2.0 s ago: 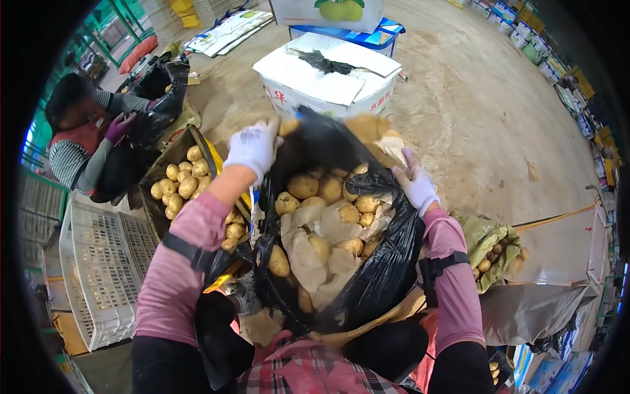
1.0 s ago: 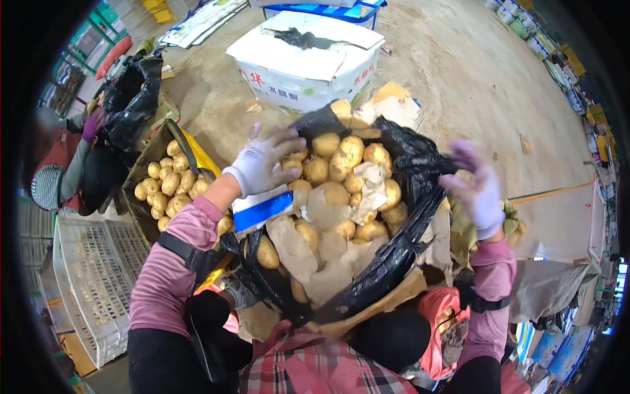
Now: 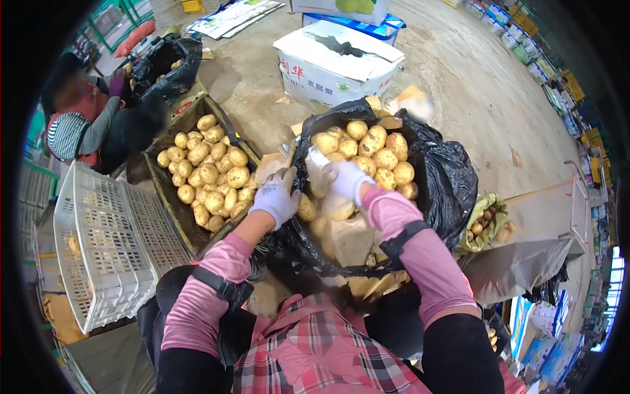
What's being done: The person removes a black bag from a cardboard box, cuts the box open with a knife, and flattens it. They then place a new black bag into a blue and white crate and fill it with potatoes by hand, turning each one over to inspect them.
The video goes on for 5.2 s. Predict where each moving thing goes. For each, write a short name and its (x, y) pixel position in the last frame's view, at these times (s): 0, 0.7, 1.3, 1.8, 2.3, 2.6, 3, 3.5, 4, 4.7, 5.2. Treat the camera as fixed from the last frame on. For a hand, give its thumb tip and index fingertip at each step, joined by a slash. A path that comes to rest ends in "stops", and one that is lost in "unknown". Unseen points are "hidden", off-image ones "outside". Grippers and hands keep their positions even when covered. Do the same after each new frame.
crumpled brown packing paper: (343, 219) (372, 241) (339, 312) (575, 308) hidden hidden hidden hidden hidden hidden hidden
oblong yellow potato: hidden hidden hidden hidden (359, 239) (359, 239) (346, 227) (369, 273) (314, 306) (318, 286) (312, 294)
left hand: (297, 192)/(293, 169) (363, 239)/(357, 231) (306, 254)/(338, 251) (421, 278)/(419, 265) (382, 273)/(375, 245) (393, 286)/(389, 260) (356, 238)/(334, 222) (369, 289)/(368, 251) (288, 304)/(304, 273) (302, 283)/(308, 261) (304, 296)/(312, 268)
right hand: (329, 180)/(324, 170) (376, 226)/(385, 209) (315, 308)/(324, 263) (569, 288)/(570, 281) (558, 257)/(557, 250) (534, 263)/(533, 257) (547, 268)/(546, 259) (470, 297)/(474, 267) (318, 329)/(328, 278) (309, 299)/(337, 265) (330, 299)/(340, 271)

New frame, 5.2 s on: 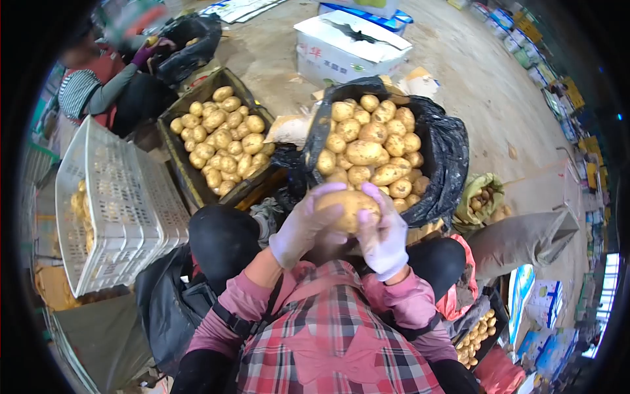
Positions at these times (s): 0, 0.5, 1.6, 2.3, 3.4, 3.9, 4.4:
oblong yellow potato: (348, 211) (192, 172) hidden hidden hidden hidden hidden
round yellow potato: hidden hidden (333, 142) (219, 178) hidden hidden hidden
oblong speckled potato: (364, 153) (364, 153) hidden hidden (341, 153) (353, 150) (354, 155)
left hand: (342, 209)/(345, 191) (190, 173)/(180, 168) (339, 180)/(320, 112) (208, 169)/(218, 176) (337, 153)/(334, 121) (364, 152)/(349, 115) (377, 160)/(365, 122)
right hand: (366, 212)/(373, 190) (369, 192)/(370, 185) (332, 152)/(354, 107) (386, 158)/(383, 159) (333, 150)/(357, 110) (385, 114)/(382, 105) (394, 124)/(386, 118)

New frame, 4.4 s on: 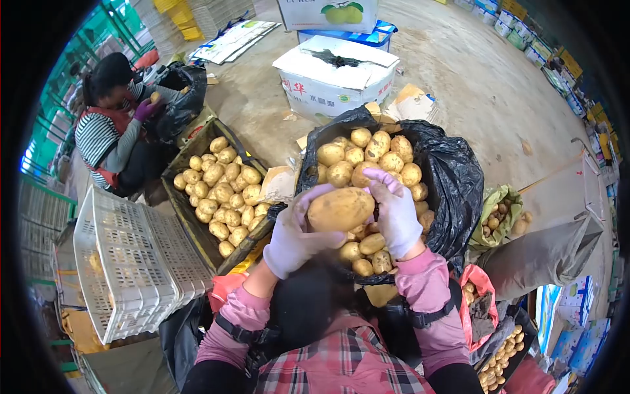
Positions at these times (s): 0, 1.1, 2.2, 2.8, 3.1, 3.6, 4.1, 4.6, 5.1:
oblong speckled potato: (341, 210) (317, 202) (265, 199) hidden hidden hidden hidden hidden hidden
oval yellow potato: hidden hidden (298, 210) (319, 216) (330, 208) (355, 181) (334, 173) (342, 193) (357, 196)
left hand: (345, 238)/(332, 189) (296, 202)/(308, 184) (268, 206)/(262, 197) (296, 204)/(281, 187) (293, 195)/(287, 191) (277, 192)/(276, 192) (292, 206)/(288, 202) (334, 187)/(343, 179) (352, 196)/(355, 178)
right hand: (370, 181)/(362, 172) (346, 184)/(330, 174) (345, 177)/(340, 177) (331, 211)/(328, 203) (351, 207)/(342, 197) (384, 175)/(365, 167) (352, 176)/(348, 161) (347, 190)/(352, 170) (371, 188)/(366, 175)

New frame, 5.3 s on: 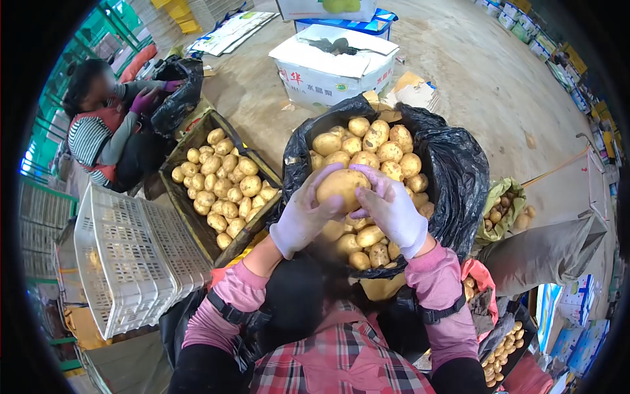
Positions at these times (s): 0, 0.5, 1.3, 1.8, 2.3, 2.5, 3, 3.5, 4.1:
oval yellow potato: (343, 190) (335, 186) (330, 191) (316, 192) (315, 189) (316, 194) (326, 201) (376, 195) (361, 214)
left hand: (342, 197)/(343, 168) (337, 208)/(324, 162) (343, 215)/(327, 168) (310, 183)/(316, 172) (328, 206)/(317, 164) (336, 212)/(321, 165) (296, 178)/(305, 166) (336, 190)/(348, 178) (334, 199)/(338, 189)
right hand: (357, 188)/(349, 170) (356, 185)/(347, 164) (353, 172)/(345, 173) (331, 184)/(328, 172) (331, 186)/(330, 168) (325, 193)/(323, 171) (322, 203)/(320, 174) (377, 203)/(382, 170) (370, 216)/(361, 181)

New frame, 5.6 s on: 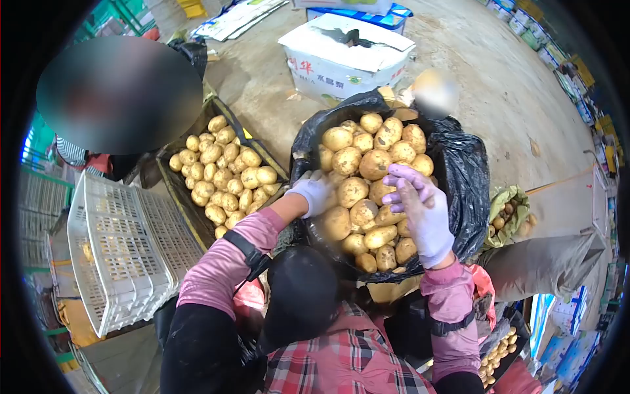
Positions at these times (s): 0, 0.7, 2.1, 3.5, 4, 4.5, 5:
round brownish potato: (330, 189) (361, 192) (399, 186) hidden hidden hidden hidden
large yellow potato: hidden hidden hidden (345, 159) (382, 162) (441, 175) (320, 271)
left hand: (330, 198)/(334, 183) (366, 217)/(360, 166) (383, 181)/(384, 157) (289, 153)/(290, 142) (389, 178)/(384, 150) (434, 204)/(435, 140) (299, 269)/(318, 201)
right hand: (400, 181)/(392, 169) (379, 206)/(377, 177) (397, 191)/(406, 152) (493, 157)/(478, 147) (460, 180)/(457, 168) (461, 201)/(457, 162) (429, 178)/(411, 177)

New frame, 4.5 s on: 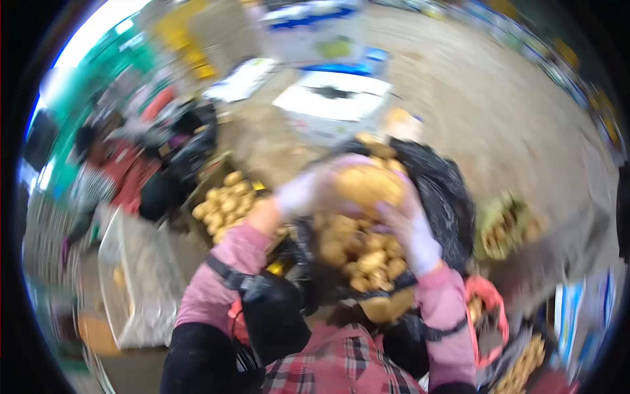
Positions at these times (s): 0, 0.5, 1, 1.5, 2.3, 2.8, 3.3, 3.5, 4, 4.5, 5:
large yellow potato: (369, 187) (275, 253) (109, 296) hidden hidden hidden hidden hidden hidden hidden hidden
large long yellow potato: (370, 170) (370, 170) (370, 170) (370, 170) (365, 178) (349, 183) (333, 200) (339, 204) (344, 206) (164, 237) hidden
left hand: (360, 207)/(367, 163) (259, 249)/(282, 217) (114, 285)/(125, 272) (271, 172)/(288, 167) (262, 191)/(276, 186) (284, 192)/(297, 193) (302, 190)/(325, 185) (313, 192)/(331, 184) (332, 213)/(331, 193) (145, 245)/(164, 227) (166, 210)/(178, 204)
right hand: (384, 201)/(393, 175) (380, 195)/(369, 198) (388, 195)/(380, 195) (419, 179)/(415, 179) (359, 174)/(365, 158) (348, 180)/(355, 160) (345, 204)/(347, 173) (348, 205)/(352, 172) (340, 217)/(342, 178) (349, 197)/(347, 184) (380, 189)/(374, 181)

